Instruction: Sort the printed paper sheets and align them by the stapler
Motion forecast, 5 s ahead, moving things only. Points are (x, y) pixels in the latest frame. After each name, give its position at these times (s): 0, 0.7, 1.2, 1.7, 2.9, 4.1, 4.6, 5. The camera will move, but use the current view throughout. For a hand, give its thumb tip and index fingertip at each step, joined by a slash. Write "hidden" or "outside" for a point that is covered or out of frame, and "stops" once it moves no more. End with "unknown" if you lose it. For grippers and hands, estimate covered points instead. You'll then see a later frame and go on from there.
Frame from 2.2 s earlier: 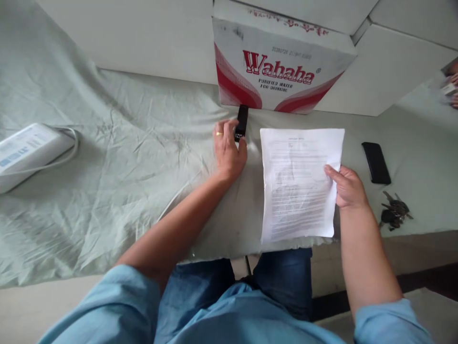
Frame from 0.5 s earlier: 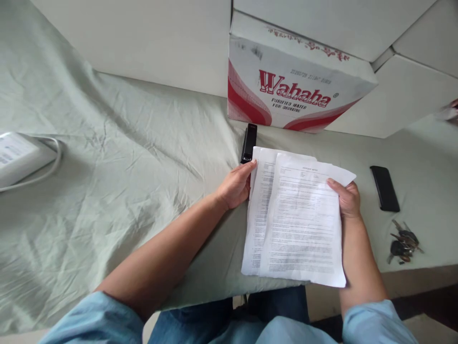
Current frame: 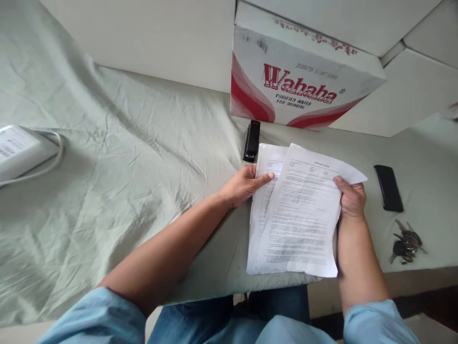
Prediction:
stack of printed paper sheets: (298, 211) (298, 209) (297, 214) (297, 215) (295, 215) (296, 219) (293, 220) (295, 213)
left hand: (276, 173)/(278, 181) (276, 172)/(276, 181) (280, 175)/(275, 186) (282, 178)/(278, 191) (282, 182)/(276, 191) (271, 167)/(278, 174) (270, 164)/(272, 173) (268, 162)/(269, 167)
right hand: (334, 177)/(336, 173) (335, 175)/(336, 172) (339, 175)/(341, 177) (335, 175)/(337, 178) (332, 174)/(334, 178) (320, 181)/(317, 180) (325, 178)/(326, 179) (336, 174)/(337, 177)

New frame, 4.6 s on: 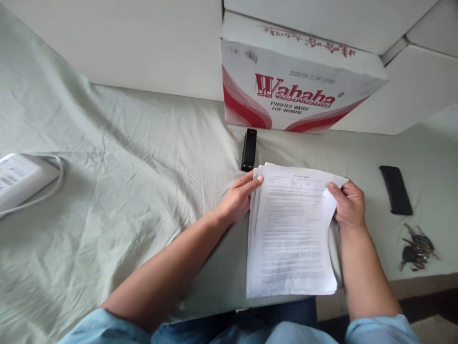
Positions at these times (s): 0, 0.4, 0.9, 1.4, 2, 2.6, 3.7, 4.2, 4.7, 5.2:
stack of printed paper sheets: (294, 230) (296, 223) (295, 227) (296, 227) (297, 227) (295, 230) (290, 223) (294, 204) (304, 198) (300, 229)
left hand: (267, 176)/(271, 182) (265, 173)/(267, 177) (267, 178)/(270, 179) (269, 176)/(271, 181) (263, 173)/(271, 180) (264, 175)/(276, 178) (262, 170)/(268, 170) (275, 183)/(281, 190) (282, 195)/(274, 203) (256, 258)/(251, 262)
right hand: (327, 183)/(328, 183) (338, 179)/(340, 182) (337, 183)/(339, 184) (338, 183)/(338, 185) (345, 181)/(347, 194) (337, 181)/(340, 196) (321, 186)/(318, 184) (332, 179)/(325, 179) (344, 176)/(335, 181) (324, 181)/(318, 187)

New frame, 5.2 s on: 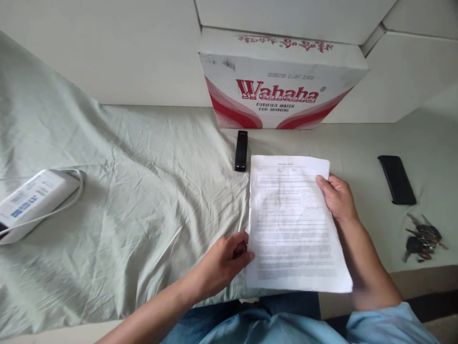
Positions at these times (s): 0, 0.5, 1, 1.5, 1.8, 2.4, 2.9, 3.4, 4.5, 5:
stack of printed paper sheets: (294, 223) (282, 229) (276, 225) (285, 218) (285, 217) (286, 230) (283, 215) (283, 207) (284, 213) (283, 211)
left hand: (252, 251)/(248, 256) (232, 175)/(232, 176) (232, 169)/(233, 161) (231, 164)/(236, 157) (233, 165)/(249, 152) (232, 165)/(242, 150) (252, 169)/(241, 181) (246, 163)/(237, 176) (246, 167)/(242, 183) (249, 167)/(241, 182)
right hand: (317, 175)/(313, 181) (291, 178)/(291, 188) (294, 175)/(297, 183) (303, 169)/(304, 172) (301, 168)/(301, 172) (302, 177)/(300, 177) (311, 169)/(311, 167) (320, 166)/(322, 164) stops

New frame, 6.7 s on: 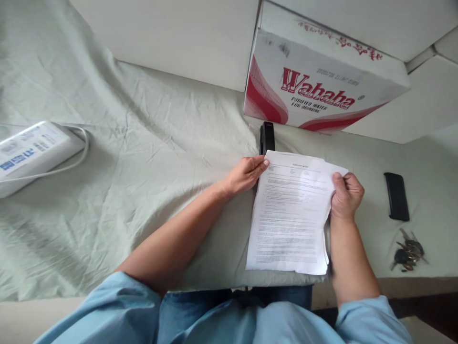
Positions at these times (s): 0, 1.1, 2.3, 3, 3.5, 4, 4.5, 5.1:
stack of printed paper sheets: (293, 212) (290, 209) (292, 209) (292, 210) (292, 211) (292, 211) (293, 208) (297, 195)

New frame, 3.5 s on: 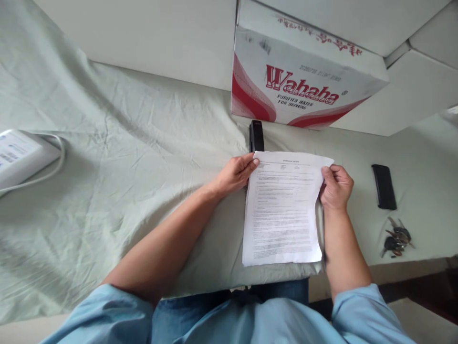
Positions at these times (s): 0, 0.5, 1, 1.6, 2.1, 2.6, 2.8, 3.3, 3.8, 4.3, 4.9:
stack of printed paper sheets: (285, 207) (285, 208) (284, 205) (289, 192) (291, 196) (292, 215) (293, 215) (289, 213) (285, 209) (286, 210) (289, 206)
left hand: (267, 161)/(255, 173) (268, 162)/(254, 174) (265, 157)/(257, 171) (266, 167)/(249, 175) (267, 164)/(248, 174) (250, 162)/(247, 154) (247, 162)/(243, 150) (243, 162)/(245, 152) (239, 157)/(250, 150) (240, 161)/(257, 149) (256, 152)/(250, 169)

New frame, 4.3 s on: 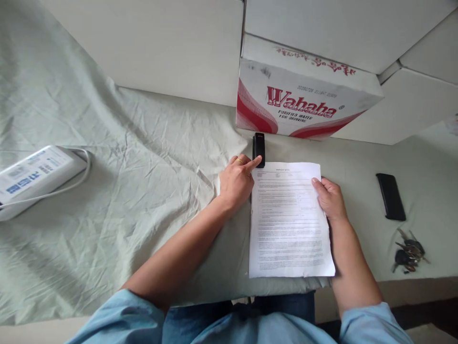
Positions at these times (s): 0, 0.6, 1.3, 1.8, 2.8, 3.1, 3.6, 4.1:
stack of printed paper sheets: (290, 219) (292, 215) (295, 201) (293, 204) (292, 205) (289, 209) stops
left hand: (244, 170)/(260, 159) (259, 162)/(253, 178) (259, 167)/(255, 172) (256, 166)/(255, 174) (258, 166)/(252, 177) stops
right hand: (312, 179)/(311, 189) (321, 178)/(315, 177) (331, 175)/(331, 172) (328, 177)/(327, 173) (332, 177)/(334, 177) (326, 177)/(328, 179) (324, 177)/(326, 178) (323, 177)/(324, 179)

